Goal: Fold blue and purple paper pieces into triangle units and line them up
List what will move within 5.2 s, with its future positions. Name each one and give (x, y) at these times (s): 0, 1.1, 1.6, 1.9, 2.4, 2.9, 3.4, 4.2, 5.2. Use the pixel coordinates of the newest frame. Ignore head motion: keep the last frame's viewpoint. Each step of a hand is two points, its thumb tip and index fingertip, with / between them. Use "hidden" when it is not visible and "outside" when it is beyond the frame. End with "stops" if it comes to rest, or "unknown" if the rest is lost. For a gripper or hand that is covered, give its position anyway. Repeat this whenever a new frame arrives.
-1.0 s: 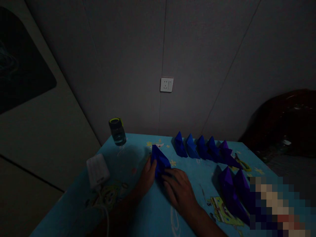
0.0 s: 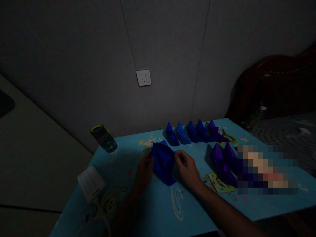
dark blue origami paper: (163, 162) (164, 165) (165, 166) (164, 167) (160, 165) (156, 168) (160, 166) (167, 162) (168, 166)
left hand: (154, 156)/(154, 151) (155, 162)/(153, 156) (158, 162)/(155, 156) (156, 165)/(158, 161) (154, 160)/(149, 154) (153, 162)/(152, 157) (156, 162)/(151, 150) (151, 159)/(154, 151) (153, 157)/(153, 151)
right hand: (174, 155)/(171, 156) (169, 158)/(168, 159) (170, 157)/(168, 158) (170, 158)/(168, 158) (169, 158)/(169, 158) (164, 166)/(164, 165) (169, 159)/(169, 158) (179, 151)/(179, 151) (179, 150)/(180, 158)

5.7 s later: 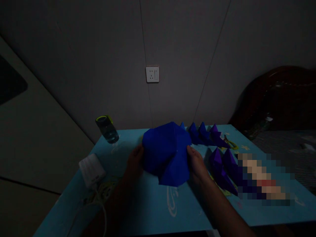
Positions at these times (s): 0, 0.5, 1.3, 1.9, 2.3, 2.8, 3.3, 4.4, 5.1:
dark blue origami paper: (166, 153) (168, 159) (139, 183) (147, 190) (148, 187) (146, 182) (148, 176) stops
dark blue origami paper: (170, 134) (170, 134) (170, 134) (170, 134) (170, 134) (170, 134) (170, 134) (156, 144) (170, 149)
left hand: (145, 146)/(147, 143) (137, 144)/(139, 140) (108, 192)/(108, 181) (131, 204)/(132, 194) (138, 195)/(138, 182) (142, 151)/(139, 145) (147, 148)/(142, 142) (153, 151)/(154, 143) (167, 162)/(171, 151)
right hand: (186, 145)/(181, 148) (200, 144)/(195, 145) (185, 144)/(188, 151) (158, 180)/(156, 164) (159, 210)/(153, 187) (149, 201)/(146, 179) (152, 184)/(149, 167) (156, 166)/(155, 164) (171, 156)/(171, 149)

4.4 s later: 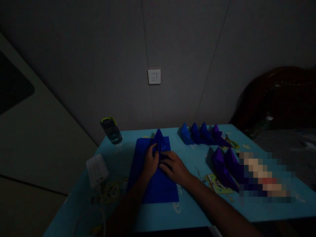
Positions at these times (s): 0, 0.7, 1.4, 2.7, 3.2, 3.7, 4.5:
dark blue origami paper: (160, 144) (173, 148) (166, 150) (165, 144) (159, 138) (153, 151) (148, 178)
left hand: (157, 151)/(157, 144) (171, 162)/(174, 150) (159, 152)/(157, 147) (145, 143)/(146, 142) unknown
right hand: (161, 165)/(159, 164) (174, 156)/(174, 149) (174, 149)/(175, 143) (186, 142)/(186, 137) (190, 137)/(186, 140) (186, 140)/(186, 144) (170, 176)/(170, 155)

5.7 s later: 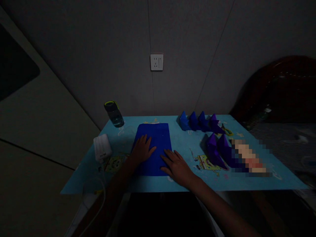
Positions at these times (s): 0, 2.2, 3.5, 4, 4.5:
lighter blue paper boat: (184, 122) (159, 129) (159, 135) (162, 136) (163, 135)
right hand: (162, 169)/(161, 156) (166, 137)/(163, 138) (167, 139)/(164, 135) (169, 138)/(167, 133) (171, 136)/(169, 131)

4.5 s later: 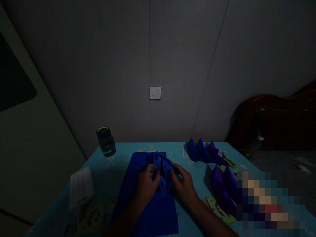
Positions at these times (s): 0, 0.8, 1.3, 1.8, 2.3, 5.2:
lighter blue paper boat: (163, 172) (160, 171) (161, 169) (159, 168) (158, 168) (155, 171)
right hand: (171, 171)/(168, 164) (167, 176)/(164, 164) (169, 176)/(165, 168) (168, 175)/(164, 170) (166, 178)/(162, 169) unknown

